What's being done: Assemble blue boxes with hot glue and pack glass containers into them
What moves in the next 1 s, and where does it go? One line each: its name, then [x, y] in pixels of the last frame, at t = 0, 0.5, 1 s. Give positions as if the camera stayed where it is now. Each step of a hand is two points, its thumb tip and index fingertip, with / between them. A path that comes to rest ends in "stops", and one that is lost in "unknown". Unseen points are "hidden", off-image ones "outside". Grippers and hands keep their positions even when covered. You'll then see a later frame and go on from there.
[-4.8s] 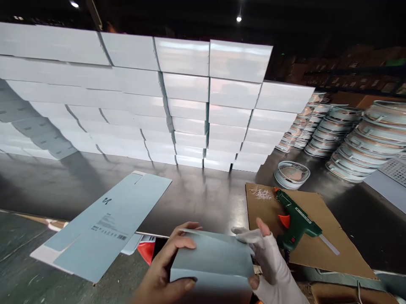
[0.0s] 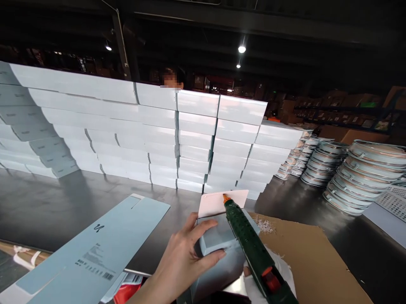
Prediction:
green hot glue gun: [255, 249] [304, 252] hidden
left hand: [219, 249]/[219, 226] [206, 245]/[209, 223] [201, 249]/[207, 226]
right hand: [247, 265]/[246, 271] [295, 261]/[280, 264] [273, 251]/[278, 220]

